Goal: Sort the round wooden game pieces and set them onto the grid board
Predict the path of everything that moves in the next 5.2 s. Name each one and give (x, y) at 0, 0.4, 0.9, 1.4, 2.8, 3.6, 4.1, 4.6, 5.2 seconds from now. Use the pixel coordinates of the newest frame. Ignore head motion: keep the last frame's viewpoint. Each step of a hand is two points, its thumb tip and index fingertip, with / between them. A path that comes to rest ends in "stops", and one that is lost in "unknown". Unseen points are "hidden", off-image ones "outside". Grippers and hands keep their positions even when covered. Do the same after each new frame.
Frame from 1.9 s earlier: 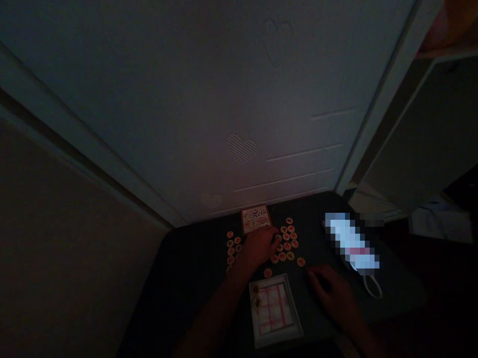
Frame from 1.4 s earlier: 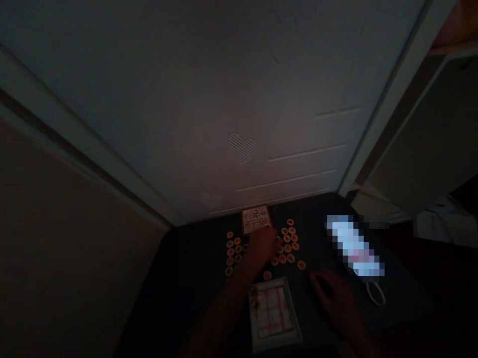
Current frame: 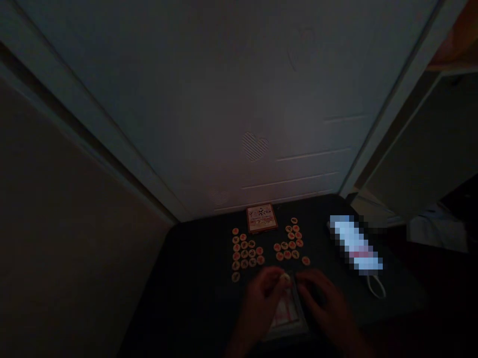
round wooden game piece: (285, 278) (284, 287) (282, 289) (284, 291) (269, 285) stops
left hand: (286, 279)/(286, 275) (280, 284)/(283, 278) (284, 292)/(287, 285) (288, 300)/(288, 285) (262, 298)/(267, 287) (261, 296)/(264, 282) (260, 298)/(264, 282) stops
right hand: (300, 289)/(295, 279) (287, 296)/(282, 284) (287, 295)/(284, 285) (287, 289)/(285, 286) (276, 286)/(269, 280) (276, 286)/(270, 282) (278, 285)/(270, 282) (278, 291)/(268, 287) (279, 291)/(269, 289)

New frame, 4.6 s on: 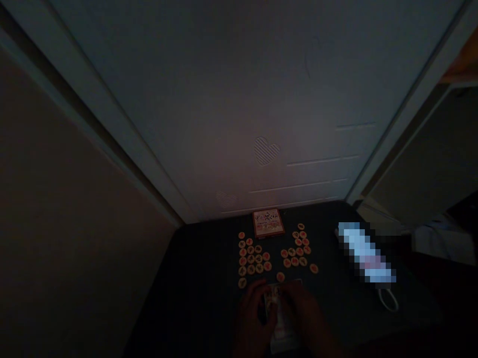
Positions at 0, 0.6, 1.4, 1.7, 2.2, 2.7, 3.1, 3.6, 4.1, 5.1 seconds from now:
round wooden game piece: (258, 249) (258, 249) (258, 249) (258, 249) (258, 249) (259, 248) (260, 246) (260, 246) (278, 270) (289, 286)
left hand: (270, 307)/(272, 292) (271, 308)/(273, 293) (261, 296)/(261, 292) (247, 276)/(247, 271) (257, 248)/(261, 249) (259, 249)/(261, 250) (261, 248)/(263, 248) (262, 248)/(262, 246) (282, 276)/(283, 268) (289, 283)/(286, 280)
right hand: (287, 299)/(276, 294) (287, 299)/(277, 297) (310, 286)/(304, 281) (318, 282)/(313, 276) (318, 282)/(314, 277) (319, 281)/(314, 276) (319, 281)/(314, 275) (319, 280)/(314, 276) (320, 281)/(315, 276) (295, 298)/(288, 288)

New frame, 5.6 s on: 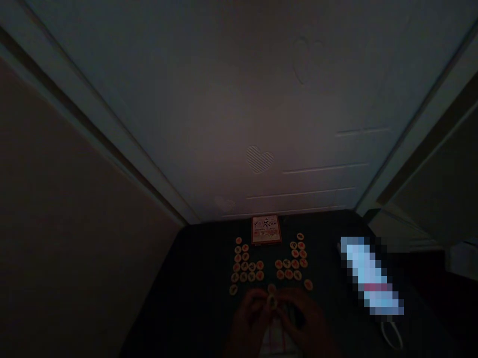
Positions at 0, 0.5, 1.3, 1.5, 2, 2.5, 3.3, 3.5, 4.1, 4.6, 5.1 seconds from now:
round wooden game piece: (272, 302) (262, 299) (271, 310) (267, 315) (260, 332) (262, 332) (258, 335) stops
left hand: (274, 305)/(269, 302) (261, 307)/(262, 296) (257, 329)/(257, 309) (252, 320)/(258, 313) (253, 326)/(258, 320) (251, 326)/(258, 322) (250, 318)/(255, 311) (251, 319)/(255, 313) (254, 320)/(255, 317) stops
right hand: (279, 310)/(274, 301) (268, 308)/(263, 301) (275, 312)/(276, 308) (268, 320)/(268, 318) (262, 334)/(263, 336) (265, 335)/(263, 342) (265, 327)/(266, 330) (274, 302)/(273, 304) (310, 241)/(308, 238) (303, 231)/(301, 229) (301, 236)/(300, 235)

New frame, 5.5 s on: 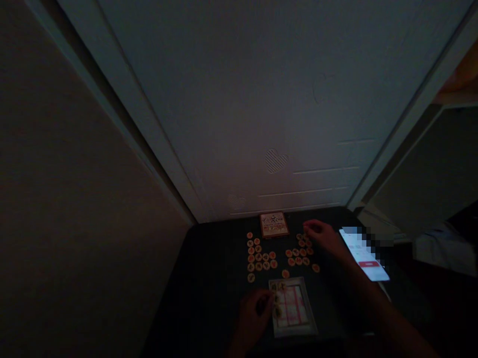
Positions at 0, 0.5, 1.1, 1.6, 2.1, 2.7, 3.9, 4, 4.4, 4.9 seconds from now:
round wooden game piece: (306, 231) (291, 291) hidden hidden (290, 293) (290, 286) hidden hidden hidden hidden
right hand: (306, 229)/(304, 227) (295, 294)/(293, 293) (302, 302)/(295, 297) (296, 312)/(286, 307) (293, 298)/(286, 287) (290, 286)/(286, 282) (289, 297)/(278, 288) (290, 296)/(279, 287) (291, 296)/(281, 288) (286, 291)/(281, 288)

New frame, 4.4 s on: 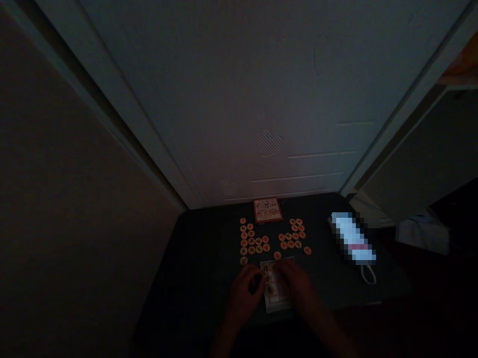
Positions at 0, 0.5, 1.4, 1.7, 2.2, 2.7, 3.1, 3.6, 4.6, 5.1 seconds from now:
round wooden game piece: hidden hidden hidden hidden (293, 296) (290, 289) (287, 283) (285, 277) (280, 273) (279, 272)
left hand: (263, 279)/(266, 275) (263, 279)/(266, 276) (263, 279)/(266, 276) (263, 279)/(265, 276) (288, 296)/(293, 290) (298, 299)/(299, 289) (292, 294)/(294, 288) (278, 285)/(288, 274) (260, 284)/(262, 272) (261, 284)/(263, 273)
right hand: (281, 276)/(272, 269) (277, 272)/(272, 269) (280, 290)/(270, 282) (291, 280)/(282, 273) (304, 278)/(299, 274) (304, 286)/(298, 280) (301, 290)/(295, 277) (301, 297)/(294, 281) (285, 280)/(279, 275) (284, 279)/(278, 275)

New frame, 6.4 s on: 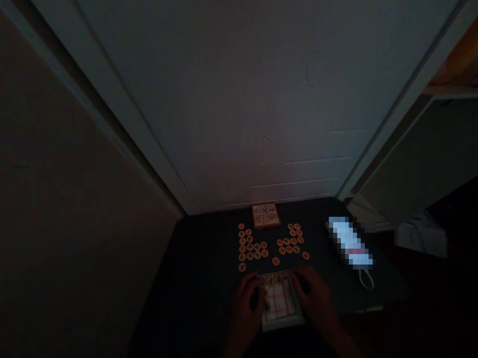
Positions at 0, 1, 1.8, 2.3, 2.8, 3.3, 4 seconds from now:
left hand: (262, 291)/(264, 282) (259, 288)/(261, 279) (273, 286)/(276, 275) (276, 284)/(277, 271) (265, 307)/(264, 280) (265, 309)/(264, 281) (231, 263)/(231, 255)

